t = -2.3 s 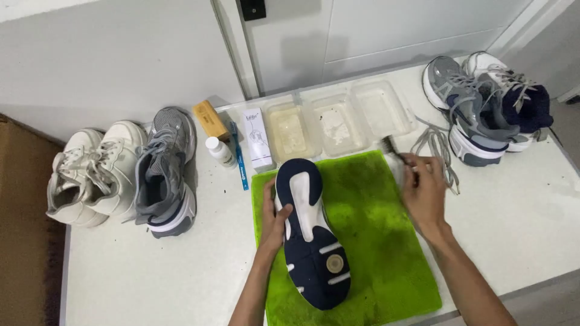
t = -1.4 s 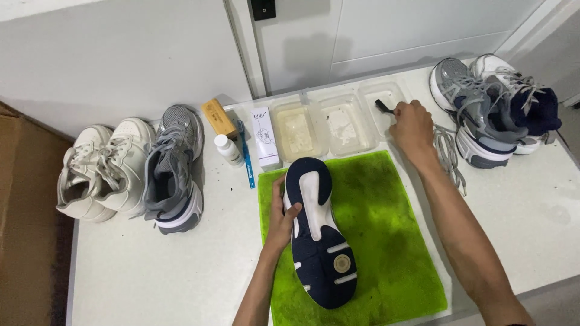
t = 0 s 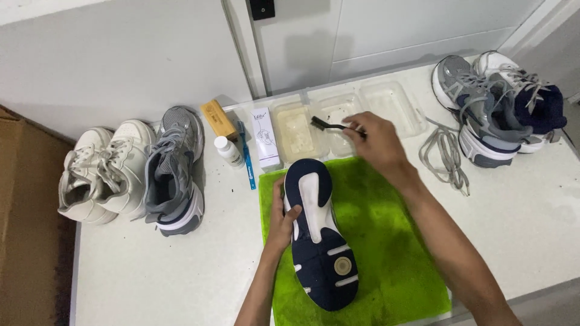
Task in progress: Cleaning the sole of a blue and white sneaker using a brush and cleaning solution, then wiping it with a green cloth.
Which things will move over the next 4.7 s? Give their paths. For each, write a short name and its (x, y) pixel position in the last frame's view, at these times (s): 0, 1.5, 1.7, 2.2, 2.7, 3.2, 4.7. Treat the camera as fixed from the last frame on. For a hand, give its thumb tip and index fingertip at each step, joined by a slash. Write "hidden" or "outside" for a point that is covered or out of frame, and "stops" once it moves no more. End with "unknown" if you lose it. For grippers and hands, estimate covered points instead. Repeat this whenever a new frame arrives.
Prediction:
black cleaning brush: (343, 128) (344, 197) (344, 203) (341, 201) (351, 214) (349, 224) (347, 187)
right hand: (345, 130)/(343, 123) (341, 206)/(345, 200) (346, 214)/(347, 209) (341, 213)/(346, 206) (344, 222)/(356, 220) (341, 228)/(354, 231) (327, 203)/(334, 203)

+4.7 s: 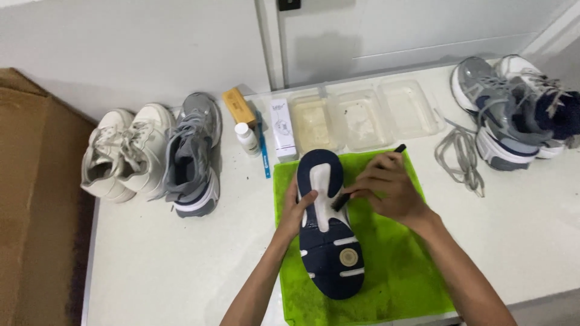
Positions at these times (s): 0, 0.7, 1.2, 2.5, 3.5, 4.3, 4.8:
black cleaning brush: (367, 178) (369, 185) (365, 190) (352, 182) (359, 174) (359, 183) (362, 176)
right hand: (346, 194)/(352, 194) (348, 195)/(351, 197) (346, 203)/(345, 205) (355, 212)/(337, 212) (344, 195)/(346, 197) (345, 201)/(346, 209) (352, 197)/(354, 200)

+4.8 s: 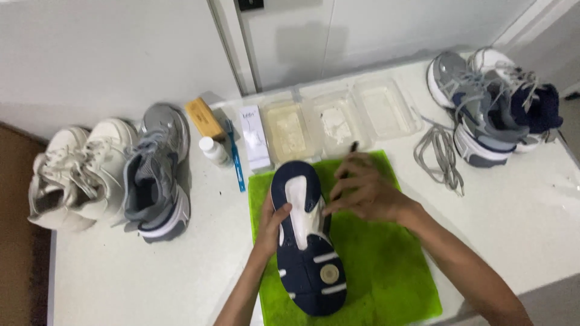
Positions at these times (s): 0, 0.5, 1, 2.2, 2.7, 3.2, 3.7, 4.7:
black cleaning brush: (337, 187) (344, 190) (340, 201) (338, 192) (347, 180) (338, 207) (344, 193) (362, 179)
right hand: (328, 211)/(330, 214) (329, 202)/(325, 210) (328, 220)/(326, 226) (323, 212)/(322, 220) (329, 196)/(328, 201) (315, 218)/(318, 229) (326, 200)/(323, 217) (338, 183)/(331, 191)

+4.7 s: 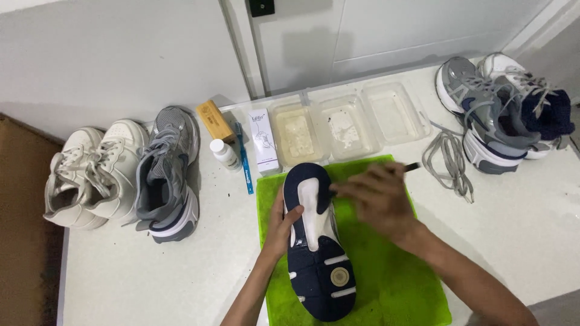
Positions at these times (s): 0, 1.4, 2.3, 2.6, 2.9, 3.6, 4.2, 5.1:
black cleaning brush: (370, 181) (370, 207) (370, 208) (368, 216) (379, 198) (377, 202) (409, 180) (413, 200)
right hand: (346, 185)/(339, 193) (345, 215)/(331, 222) (343, 225)/(338, 227) (341, 230)/(338, 232) (346, 207)/(344, 206) (343, 212)/(341, 213) (405, 175)/(397, 166) (387, 203)/(379, 182)

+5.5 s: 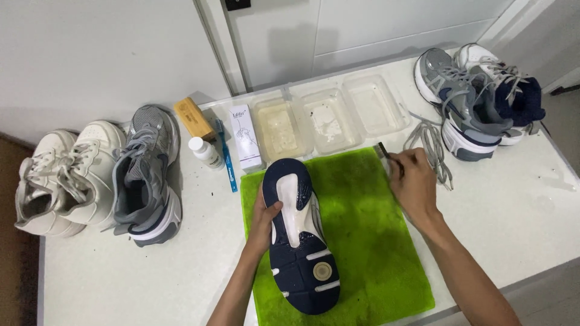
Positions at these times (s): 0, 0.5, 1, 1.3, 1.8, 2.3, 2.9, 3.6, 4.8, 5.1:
black cleaning brush: (397, 165) (390, 179) stops
green cloth: (347, 239) (346, 241) (343, 291) (341, 296) (329, 232) (344, 270) (351, 250) (348, 266) (347, 242) (347, 242)
right hand: (392, 164)/(391, 160) (371, 189)/(377, 168) (300, 247)/(296, 199) (296, 270)/(290, 210) (327, 278)/(292, 247) (282, 237)/(313, 162) (312, 201)/(299, 169) (306, 222)/(285, 202) (327, 217)/(321, 205) (360, 213)/(360, 202)

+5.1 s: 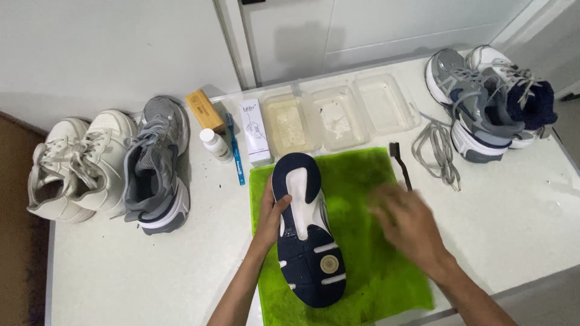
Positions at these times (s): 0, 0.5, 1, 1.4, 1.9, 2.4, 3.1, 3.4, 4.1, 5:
navy and white sneaker: (307, 230) (307, 230) (307, 231) (308, 231) (308, 230) (309, 229) (311, 230) (312, 229) (312, 229) (319, 230)
black cleaning brush: (405, 173) (405, 173) (404, 148) (313, 146) (312, 112) (340, 126) (333, 207) (326, 216) (328, 224) (341, 221)
left hand: (289, 191)/(277, 166) (288, 192)/(278, 167) (290, 190)/(276, 165) (291, 190)/(277, 165) (290, 192)/(277, 166) (287, 188)/(280, 165) (291, 186)/(283, 163) (292, 186)/(285, 164) (278, 186)/(278, 158) (287, 186)/(293, 158)
right hand: (368, 210)/(369, 199) (395, 201)/(396, 199) (411, 156)/(413, 154) (313, 147)/(317, 149) (316, 115)/(320, 119) (349, 129)/(348, 126) (317, 204)/(333, 206) (314, 213)/(333, 213) (321, 223)/(333, 224) (332, 228)/(345, 228)

